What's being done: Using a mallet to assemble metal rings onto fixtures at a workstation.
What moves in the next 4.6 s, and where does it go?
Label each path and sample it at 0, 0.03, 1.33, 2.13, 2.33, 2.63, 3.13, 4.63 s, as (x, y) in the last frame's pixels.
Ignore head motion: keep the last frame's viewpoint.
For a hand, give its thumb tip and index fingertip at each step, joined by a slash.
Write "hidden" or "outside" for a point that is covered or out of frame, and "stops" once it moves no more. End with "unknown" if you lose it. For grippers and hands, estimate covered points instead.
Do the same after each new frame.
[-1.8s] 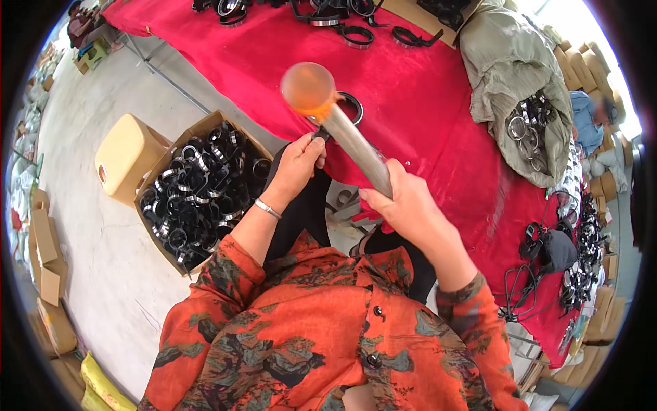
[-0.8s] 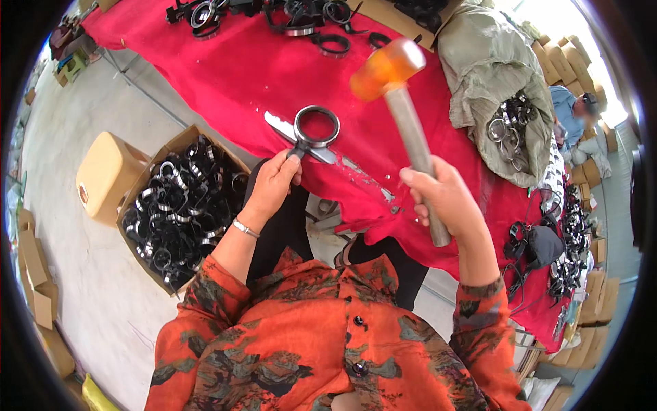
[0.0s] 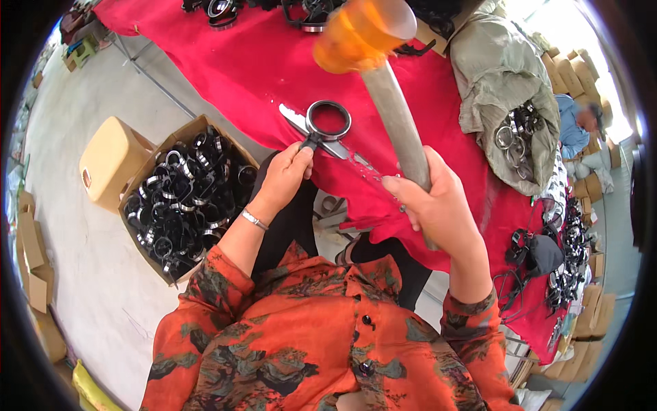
orange-headed mallet with wooden handle: (386, 95) (373, 92) (384, 109) (426, 144) (454, 155) (436, 165) (429, 170) (401, 153)
black handled fixture with metal ring: (326, 122) (327, 124) (333, 122) (186, 129) hidden hidden hidden hidden
black handled fixture with metal ring: (410, 47) (410, 47) (410, 47) (410, 47) (410, 47) (410, 47) (395, 59) (323, 122)
left hand: (309, 150)/(307, 166) (309, 150)/(308, 166) (311, 147)/(310, 165) (185, 154)/(184, 163) (198, 127)/(196, 134) (368, 62)/(364, 61) (394, 73)/(389, 69) (299, 141)/(300, 160)
right hand: (385, 181)/(405, 183) (378, 181)/(401, 178) (387, 169)/(404, 172) (421, 204)/(426, 205) (441, 213)/(446, 214) (437, 222)/(442, 226) (436, 226)/(435, 227) (396, 236)/(408, 233)

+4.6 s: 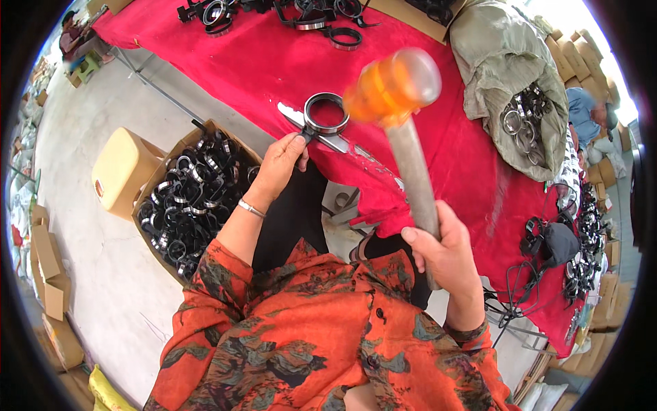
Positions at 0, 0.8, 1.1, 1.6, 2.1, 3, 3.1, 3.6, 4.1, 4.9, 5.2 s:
orange-headed mallet with wooden handle: (404, 142) (337, 82) (388, 104) (400, 122) (391, 113) (379, 97) (406, 96) (376, 88) (414, 127) (442, 145) (458, 148)
black handled fixture with metal ring: (325, 115) (329, 116) (334, 115) (325, 115) (323, 115) (330, 113) (333, 114) (321, 116) (228, 135) hidden hidden
black handled fixture with metal ring: (345, 38) (345, 38) (345, 38) (345, 38) (345, 38) (345, 38) (345, 38) (345, 38) (345, 38) (345, 38) (395, 82)
black handled fixture with metal ring: (314, 4) (314, 4) (314, 4) (314, 4) (314, 4) (314, 4) (314, 4) (314, 4) (314, 4) (314, 4) (336, 31)
left hand: (303, 136)/(305, 155) (310, 138)/(309, 158) (310, 137)/(311, 156) (305, 136)/(307, 155) (305, 136)/(307, 156) (310, 138)/(311, 155) (311, 135)/(312, 154) (306, 140)/(307, 156) (220, 154)/(226, 169) (326, 41)/(321, 38) (386, 94)/(380, 90)
right hand: (403, 227)/(416, 224) (366, 165)/(393, 160) (389, 146)/(406, 155) (404, 179)/(412, 189) (390, 203)/(407, 200) (380, 151)/(397, 159) (408, 141)/(422, 151) (388, 167)/(408, 173) (420, 197)/(428, 197) (442, 207)/(445, 210) (454, 206)/(452, 207)

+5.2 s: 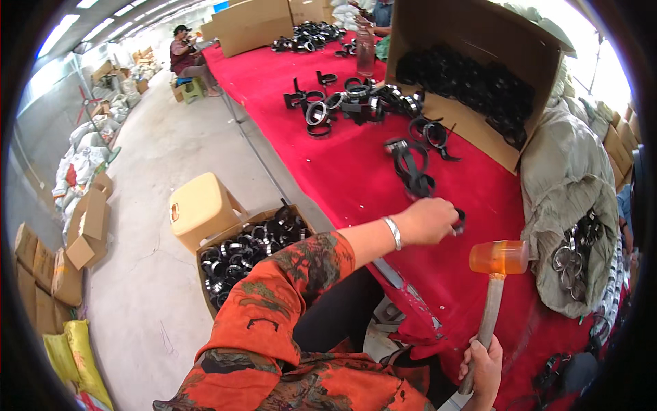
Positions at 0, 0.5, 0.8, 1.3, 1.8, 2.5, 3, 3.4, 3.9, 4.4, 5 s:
orange-headed mallet with wooden handle: (495, 290) (497, 288) (500, 290) (504, 293) (524, 298) (471, 295) (482, 311) (443, 314) (440, 312) (422, 258) (459, 253)
black handled fixture with metal ring: (455, 221) (450, 198) (471, 190) (495, 221) (494, 212) (456, 270) (467, 245) (404, 267) (403, 262) (402, 271) (407, 276)
left hand: (445, 230)/(442, 225) (436, 211)/(438, 196) (452, 220)/(450, 214) (476, 241)/(472, 230) (490, 239)/(503, 231) (447, 278)/(454, 254) (450, 275)/(449, 272) (380, 279)/(380, 291) (385, 275)/(380, 289) (378, 285)/(371, 299) (382, 286)/(374, 299)

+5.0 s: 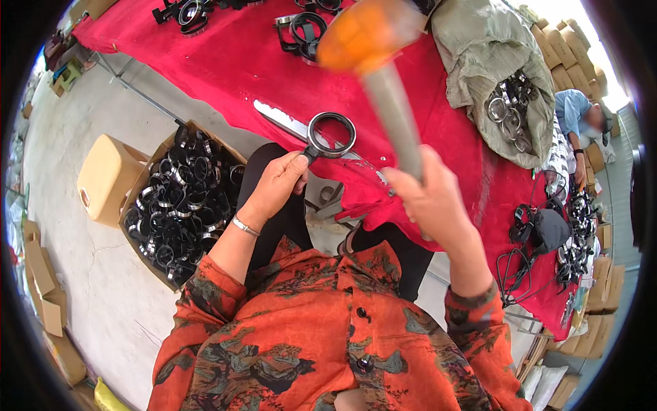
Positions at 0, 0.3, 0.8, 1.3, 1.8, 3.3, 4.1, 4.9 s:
orange-headed mallet with wooden handle: (386, 92) (409, 91) (413, 155) (371, 176) (364, 98) (401, 154) (370, 169) (448, 145)
black handled fixture with metal ring: (308, 29) (308, 29) (308, 29) (308, 29) (308, 29) (311, 29) (300, 118) (331, 130)
left hand: (306, 158)/(303, 178) (304, 160)/(303, 182) (313, 158)/(314, 178) (317, 157)/(318, 177) (320, 159)/(319, 177) (333, 60)/(330, 60) (298, 152)/(299, 158) (307, 157)/(308, 171)
right hand: (389, 170)/(407, 172) (416, 169)/(427, 181) (401, 220)/(409, 224) (386, 243)/(406, 234) (384, 177)/(409, 173) (410, 212)/(420, 217) (385, 229)/(391, 234) (418, 236)/(431, 222)

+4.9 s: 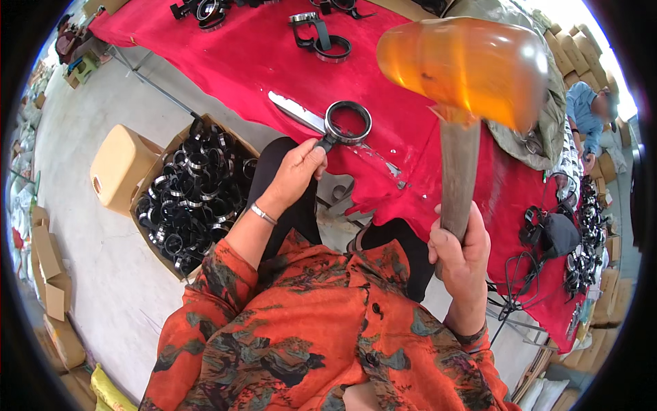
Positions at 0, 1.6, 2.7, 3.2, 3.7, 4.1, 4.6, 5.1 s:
orange-headed mallet with wooden handle: (460, 139) (416, 133) (348, 118) (428, 96) (420, 152) (411, 146) (410, 150) (400, 148)
black handled fixture with metal ring: (347, 123) (350, 122) (354, 120) (344, 121) (203, 157) hidden hidden hidden
black handled fixture with metal ring: (333, 48) (333, 48) (333, 48) (333, 48) (333, 48) (333, 48) (333, 48) (371, 82)
black handled fixture with metal ring: (304, 18) (304, 18) (304, 18) (304, 18) (304, 18) (304, 18) (316, 21) (329, 52)
left hand: (322, 148)/(322, 163) (324, 146)/(324, 161) (329, 150)/(328, 164) (333, 150)/(332, 163) (216, 185)/(223, 193) (200, 177)/(195, 179) (336, 42)/(330, 24) (325, 64)/(325, 61)
right hand: (428, 229)/(441, 216) (418, 184)/(421, 194) (386, 178)/(408, 171) (442, 159)/(451, 170) (431, 206)/(436, 213) (424, 203)/(432, 211) (425, 208)/(430, 218) (417, 206)/(429, 215)

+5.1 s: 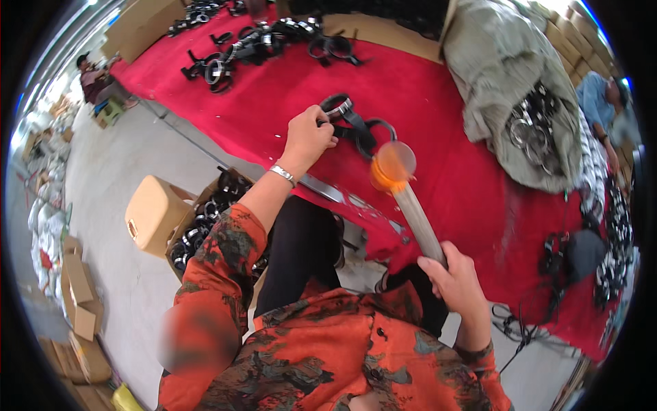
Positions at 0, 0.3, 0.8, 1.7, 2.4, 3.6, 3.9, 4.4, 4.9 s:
orange-headed mallet with wooden handle: (408, 203) (414, 207) (412, 213) (414, 215) (413, 214) (352, 163) (396, 165) (428, 171) (437, 199)
black handled fixture with metal ring: (376, 138) (403, 132) (401, 111) (385, 109) (368, 140) (350, 183) (353, 183) (350, 184) (348, 181)
black handled fixture with metal ring: (336, 107) (351, 109) (346, 97) (355, 109) (335, 97) stops
left hand: (331, 123)/(331, 120) (362, 136)/(358, 125) (374, 136)/(372, 122) (349, 118)/(358, 118) (332, 138)/(331, 147) (337, 205)/(337, 218) (335, 208)/(335, 222) (331, 205)/(331, 219) (329, 203)/(332, 217)
right hand: (424, 260)/(439, 265) (426, 266)/(434, 272) (420, 269)/(428, 274) (419, 267)/(425, 274) (418, 269)/(421, 277) (393, 232)/(417, 232) (417, 209)/(436, 222) (437, 219)/(443, 237) (422, 273)/(434, 276)

